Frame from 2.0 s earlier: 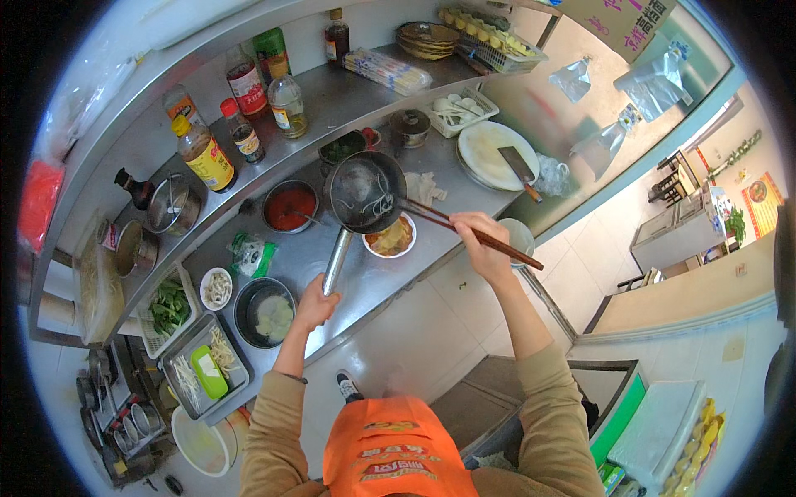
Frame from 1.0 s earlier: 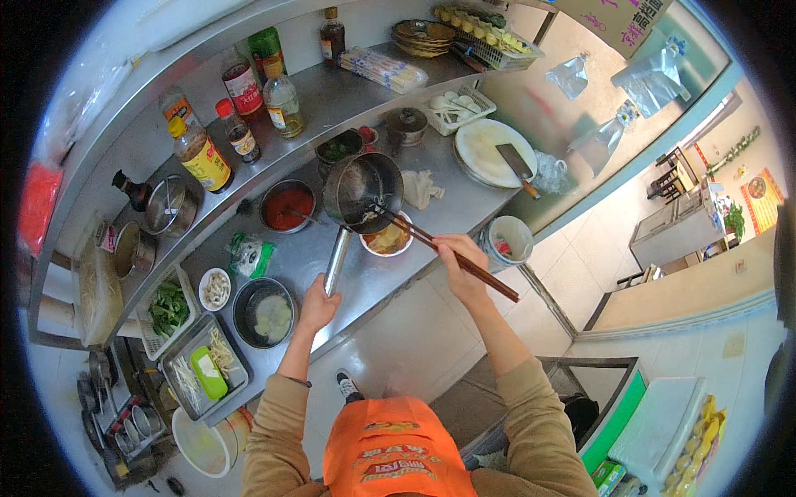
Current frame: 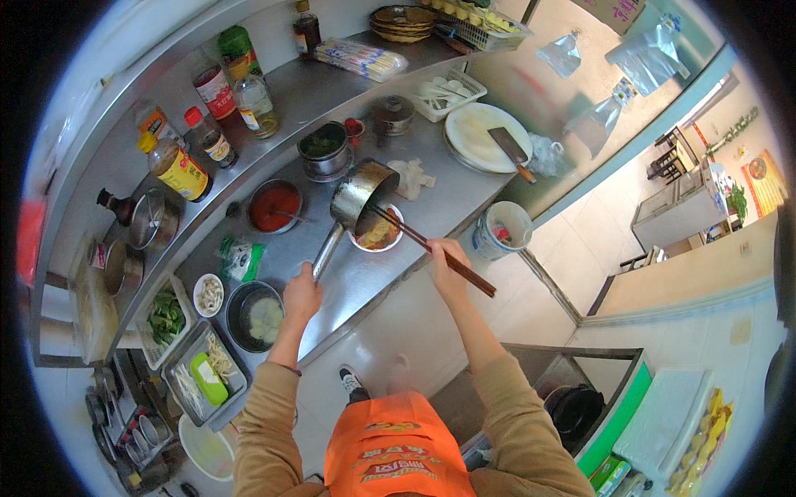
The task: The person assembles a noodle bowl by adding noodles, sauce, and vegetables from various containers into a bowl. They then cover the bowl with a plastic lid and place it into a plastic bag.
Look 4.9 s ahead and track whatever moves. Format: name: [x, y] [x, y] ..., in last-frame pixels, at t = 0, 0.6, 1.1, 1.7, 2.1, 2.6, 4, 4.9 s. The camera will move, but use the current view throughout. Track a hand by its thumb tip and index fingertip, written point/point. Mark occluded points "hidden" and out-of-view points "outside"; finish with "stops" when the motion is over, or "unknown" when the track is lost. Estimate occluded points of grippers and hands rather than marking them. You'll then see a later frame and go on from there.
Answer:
dark-lined saucepan with steel handle: [363, 196] [367, 200] [379, 190] [274, 282] [195, 361] [159, 414] [242, 467] outside
long brown chopsticks: [432, 250] [435, 264] [463, 260] [410, 329] [249, 415] [227, 341] hidden hidden
left hand: [316, 286]/[308, 272] [314, 285]/[307, 273] [318, 282]/[311, 271] [283, 381]/[287, 374] [238, 445]/[238, 436] [211, 480]/[209, 474] [201, 462]/[212, 469] outside
right hand: [435, 244]/[432, 244] [436, 260]/[434, 259] [466, 257]/[462, 257] [515, 328]/[500, 322] [257, 413]/[257, 412] [224, 346]/[223, 345] outside unknown

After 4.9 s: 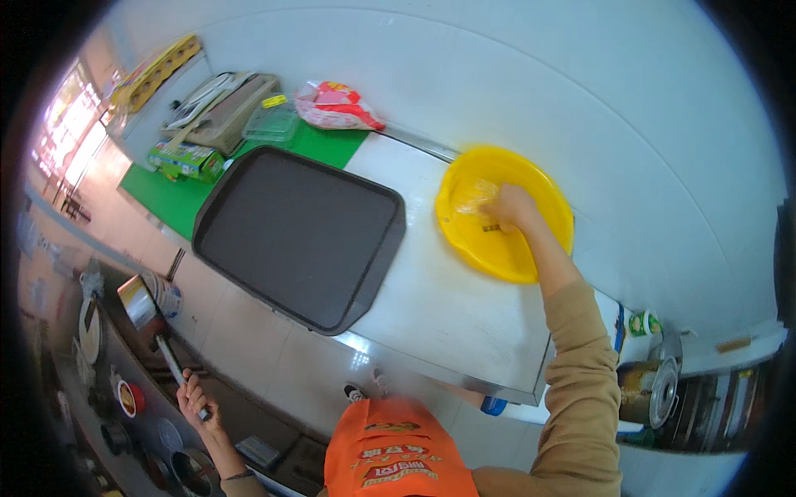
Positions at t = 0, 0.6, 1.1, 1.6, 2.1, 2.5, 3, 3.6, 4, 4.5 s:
dark-lined saucepan with steel handle: [143, 308] [138, 317] [124, 308] [97, 307] [89, 299] [79, 292] [72, 287] [67, 288] [64, 300] [66, 307]
crumpled clear plastic wrap: [479, 199] [467, 119] [151, 251] [106, 314] [85, 294] [98, 268] [110, 276] [106, 285] [125, 275] hidden
left hand: [181, 385]/[184, 378] [184, 394]/[183, 383] [172, 388]/[171, 377] [145, 381]/[143, 370] [128, 349]/[127, 342] [116, 334]/[117, 331] [105, 324]/[104, 324] [91, 304]/[91, 306] [84, 308]/[85, 310] [94, 313]/[94, 317]
right hand: [493, 203]/[502, 197] [461, 121]/[455, 111] [132, 247]/[124, 248] [123, 328]/[103, 318] [91, 299]/[81, 294] [88, 270]/[91, 272] [95, 268]/[95, 276] [104, 273]/[105, 281] [119, 274]/[122, 273] [118, 278]/[121, 276]

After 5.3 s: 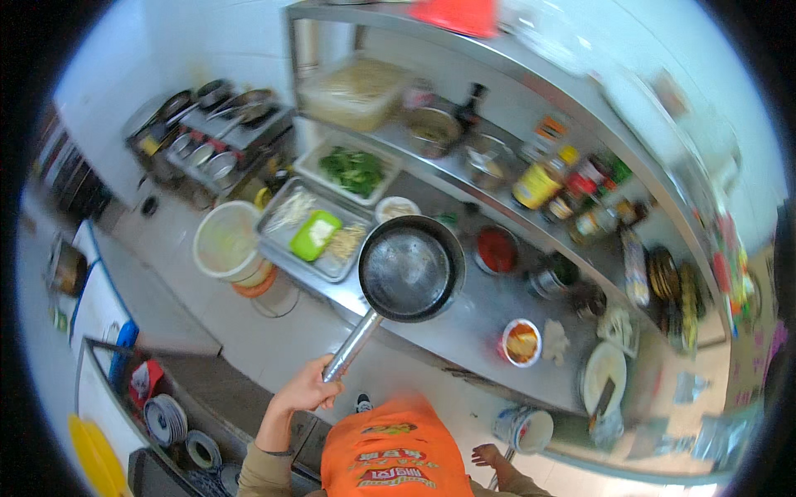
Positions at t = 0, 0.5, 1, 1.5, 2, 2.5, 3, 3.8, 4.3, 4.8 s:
dark-lined saucepan with steel handle: [410, 268] [168, 169] [172, 104] [220, 95] [228, 97] [228, 97] hidden hidden hidden hidden
beige wiping rag: [555, 340] [555, 340] [555, 340] [555, 340] [555, 340] [555, 340] [555, 340] [567, 341] [527, 380] [502, 338]
left hand: [342, 388]/[344, 375] [179, 274]/[179, 269] [163, 163]/[165, 163] [203, 137]/[203, 137] [190, 120]/[190, 129] [244, 197]/[252, 197] [365, 375]/[374, 374] [419, 391]/[419, 383] [456, 385]/[457, 380] [479, 343]/[482, 333]
right hand: [474, 448]/[470, 450] [419, 382]/[416, 390] [359, 368]/[356, 376] [238, 402]/[237, 407] [244, 385]/[242, 386] [279, 395]/[281, 397] [338, 426]/[343, 427] [541, 365]/[549, 355] [486, 385]/[491, 379] [484, 372]/[483, 367]

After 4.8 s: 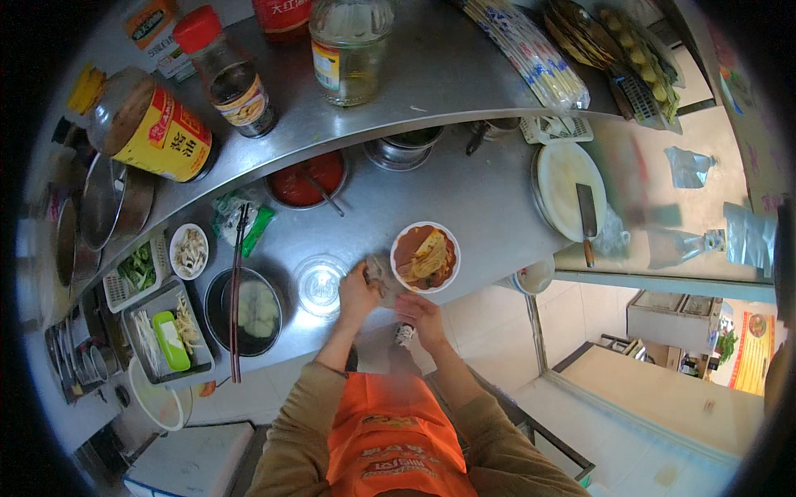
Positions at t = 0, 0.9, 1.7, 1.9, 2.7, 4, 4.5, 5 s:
beige wiping rag: [377, 278] [383, 224] [379, 240] [377, 256] [401, 292] [522, 237] [504, 247] [504, 247]
left hand: [371, 280]/[366, 265] [372, 238]/[383, 227] [374, 262]/[388, 250] [380, 278]/[387, 265] [408, 303]/[408, 290] [490, 326]/[509, 309] [338, 429]/[344, 413] [197, 443]/[189, 433]
right hand: [407, 304]/[403, 294] [440, 294]/[436, 293] [440, 292]/[438, 292] [440, 292]/[438, 290] [439, 293]/[434, 288] [532, 251]/[539, 239] [328, 331]/[317, 322] [228, 318]/[225, 314]

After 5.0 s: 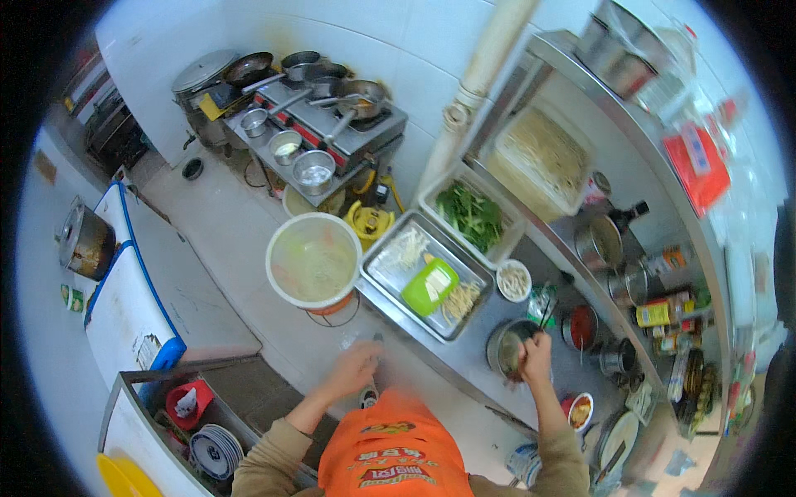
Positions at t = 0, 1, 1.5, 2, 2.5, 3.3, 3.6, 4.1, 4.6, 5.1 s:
long brown chopsticks: [532, 348] [384, 126] [361, 103] [365, 99] [371, 128] [382, 330] [446, 398] outside [600, 489] [586, 457]
metal spatula: [338, 99] [341, 94] [305, 79] stops
shiny steel pan: [361, 101] [361, 101] [361, 101] [364, 104] [359, 114] [462, 256] [498, 319] [584, 417] [592, 384] [580, 362]
fried egg: [364, 102] [364, 102] [364, 102] [363, 96] [362, 107] [472, 259] [510, 325] [593, 420] [617, 419] [585, 414]
left hand: [376, 362]/[382, 350] [324, 110]/[326, 105] [287, 94]/[288, 88] [350, 130]/[351, 143] [317, 167]/[320, 164] [372, 320]/[374, 309] [396, 362]/[403, 354] [513, 441]/[516, 436] [539, 410]/[540, 404] [528, 385]/[531, 380]
right hand: [524, 346]/[528, 344] [391, 129]/[390, 134] [368, 100]/[366, 104] [370, 93]/[370, 97] [372, 130]/[374, 127] [370, 325]/[381, 320] [429, 394]/[443, 399] outside outside/[596, 495] [586, 455]/[585, 456]

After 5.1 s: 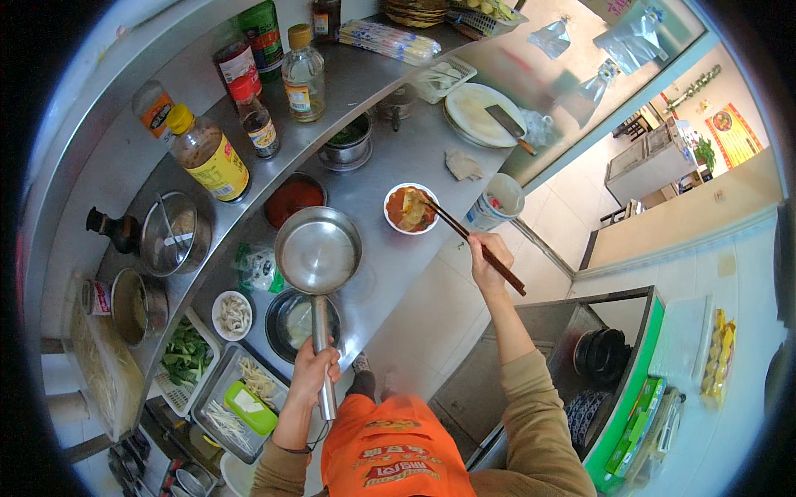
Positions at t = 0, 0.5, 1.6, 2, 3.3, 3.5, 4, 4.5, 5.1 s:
long brown chopsticks: [474, 245] [452, 252] [375, 316] [311, 362] [241, 407] [236, 412] [236, 412] hidden hidden
beige wiping rag: [464, 165] [464, 165] [464, 165] [464, 165] [464, 165] [464, 165] [464, 165] [463, 164] [499, 179]
shiny steel pan: [318, 250] [314, 248] [229, 418] [145, 473] [127, 439] [127, 439] hidden hidden hidden
left hand: [334, 353]/[329, 340] [331, 352]/[326, 340] [313, 477]/[306, 464] outside/[195, 495] outside outside/[208, 496] [380, 352]/[387, 348] [454, 174]/[441, 166] [495, 188]/[493, 185]
right hand: [471, 238]/[474, 238] [445, 251]/[450, 251] [445, 296]/[434, 307] [346, 350]/[338, 360] [248, 427]/[243, 420] [271, 432]/[258, 422] [452, 383]/[450, 372] [494, 383]/[495, 381] [499, 359]/[498, 359]

